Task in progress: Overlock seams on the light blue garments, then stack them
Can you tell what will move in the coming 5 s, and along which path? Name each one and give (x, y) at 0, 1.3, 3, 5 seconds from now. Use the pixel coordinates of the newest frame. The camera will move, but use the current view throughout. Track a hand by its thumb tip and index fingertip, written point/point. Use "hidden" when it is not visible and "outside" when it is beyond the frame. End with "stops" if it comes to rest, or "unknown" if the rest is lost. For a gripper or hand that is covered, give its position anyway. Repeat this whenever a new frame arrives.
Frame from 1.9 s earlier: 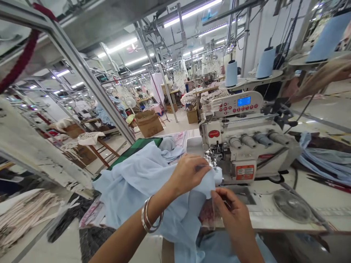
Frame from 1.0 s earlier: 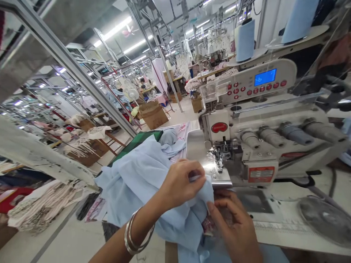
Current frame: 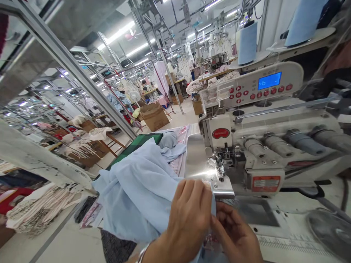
left hand: (208, 196)/(211, 187) (219, 218)/(229, 217) (206, 163)/(212, 168) (199, 155)/(204, 149)
right hand: (212, 217)/(212, 213) (222, 227)/(219, 215) (190, 222)/(194, 236) (191, 227)/(194, 214)

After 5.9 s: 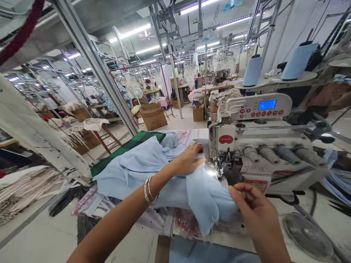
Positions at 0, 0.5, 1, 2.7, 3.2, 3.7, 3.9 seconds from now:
left hand: (204, 160)/(207, 154) (198, 151)/(199, 146) (214, 206)/(212, 209) (210, 180)/(210, 182) (236, 198)/(227, 177) (215, 192)/(224, 184) (213, 203)/(223, 197)
right hand: (230, 187)/(234, 189) (216, 201)/(220, 203) unknown

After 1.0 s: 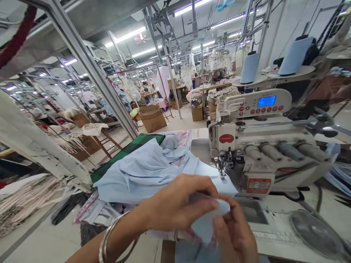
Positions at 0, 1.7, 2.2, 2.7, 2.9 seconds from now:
light blue garment: (154, 174) (160, 173) (161, 173) (161, 174) (162, 176)
left hand: (218, 207)/(216, 210) (212, 180)/(213, 182) (240, 197)/(229, 176) (218, 193)/(227, 184) (217, 203)/(227, 197)

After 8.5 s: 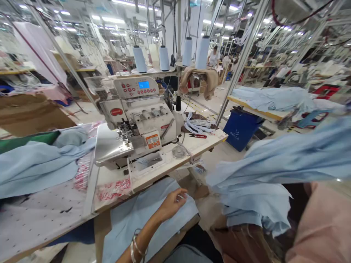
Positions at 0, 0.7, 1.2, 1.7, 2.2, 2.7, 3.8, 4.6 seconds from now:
large light blue fabric panel: (34, 167) outside outside outside outside outside (36, 197) (36, 197)
light blue fabric panel: (144, 218) (144, 218) (144, 218) (144, 218) (144, 218) (144, 218) (144, 218) (148, 226)
left hand: (188, 199)/(189, 192) (0, 210)/(3, 199) outside outside outside outside (96, 262)/(85, 262) outside/(142, 258)

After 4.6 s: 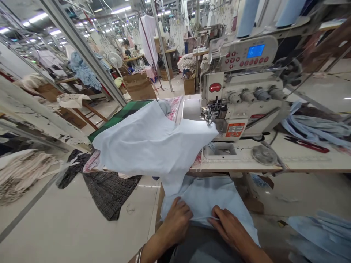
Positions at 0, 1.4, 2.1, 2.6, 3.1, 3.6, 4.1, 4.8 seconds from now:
large light blue fabric panel: (154, 145) (154, 145) (154, 145) (154, 145) (154, 145) (154, 145) (153, 140) (147, 134)
light blue fabric panel: (206, 201) (146, 152) (137, 157) (137, 157) (137, 157) (137, 157) (124, 155) (143, 147)
light blue fabric panel: hidden (193, 206) (214, 198) (174, 118) (145, 153) (150, 151) (128, 150) (152, 124)
left hand: (189, 221)/(195, 219) (135, 118)/(134, 112) (182, 201)/(183, 204) (121, 77)/(125, 79) (115, 130)/(122, 128) (160, 192)/(157, 200) (170, 180)/(176, 169) (205, 124)/(203, 127)
right hand: (215, 219)/(213, 220) (189, 164)/(192, 158) (250, 208)/(247, 202) (241, 139)/(236, 131) (175, 181)/(177, 172) (169, 187)/(174, 187) (176, 187)/(178, 191) (203, 141)/(199, 150)

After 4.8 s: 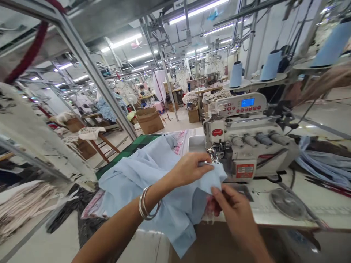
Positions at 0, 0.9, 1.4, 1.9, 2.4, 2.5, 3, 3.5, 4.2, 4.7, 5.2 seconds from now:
large light blue fabric panel: (156, 179) (158, 175) (156, 176) (160, 178) (162, 178) (162, 178) (163, 176) (162, 178) (156, 173) (155, 175) (153, 175)
light blue fabric panel: (151, 191) (153, 185) (152, 185) (154, 185) (156, 185) (156, 185) (157, 183) (156, 185) (152, 180) (147, 184) (147, 186)
light blue fabric panel: (162, 175) (169, 161) (168, 161) (172, 163) (173, 165) (174, 165) (176, 163) (173, 164) (170, 156) (165, 170) (165, 169)
left hand: (213, 169)/(212, 171) (205, 169)/(202, 172) (204, 167)/(203, 168) (215, 181)/(217, 168) (213, 174)/(218, 167) (212, 177)/(219, 172) (219, 184)/(222, 184) (213, 188)/(218, 181) (209, 170)/(214, 160) (206, 153)/(210, 157) (202, 151)/(207, 148)
right hand: (214, 190)/(210, 198) (208, 196)/(207, 208) unknown

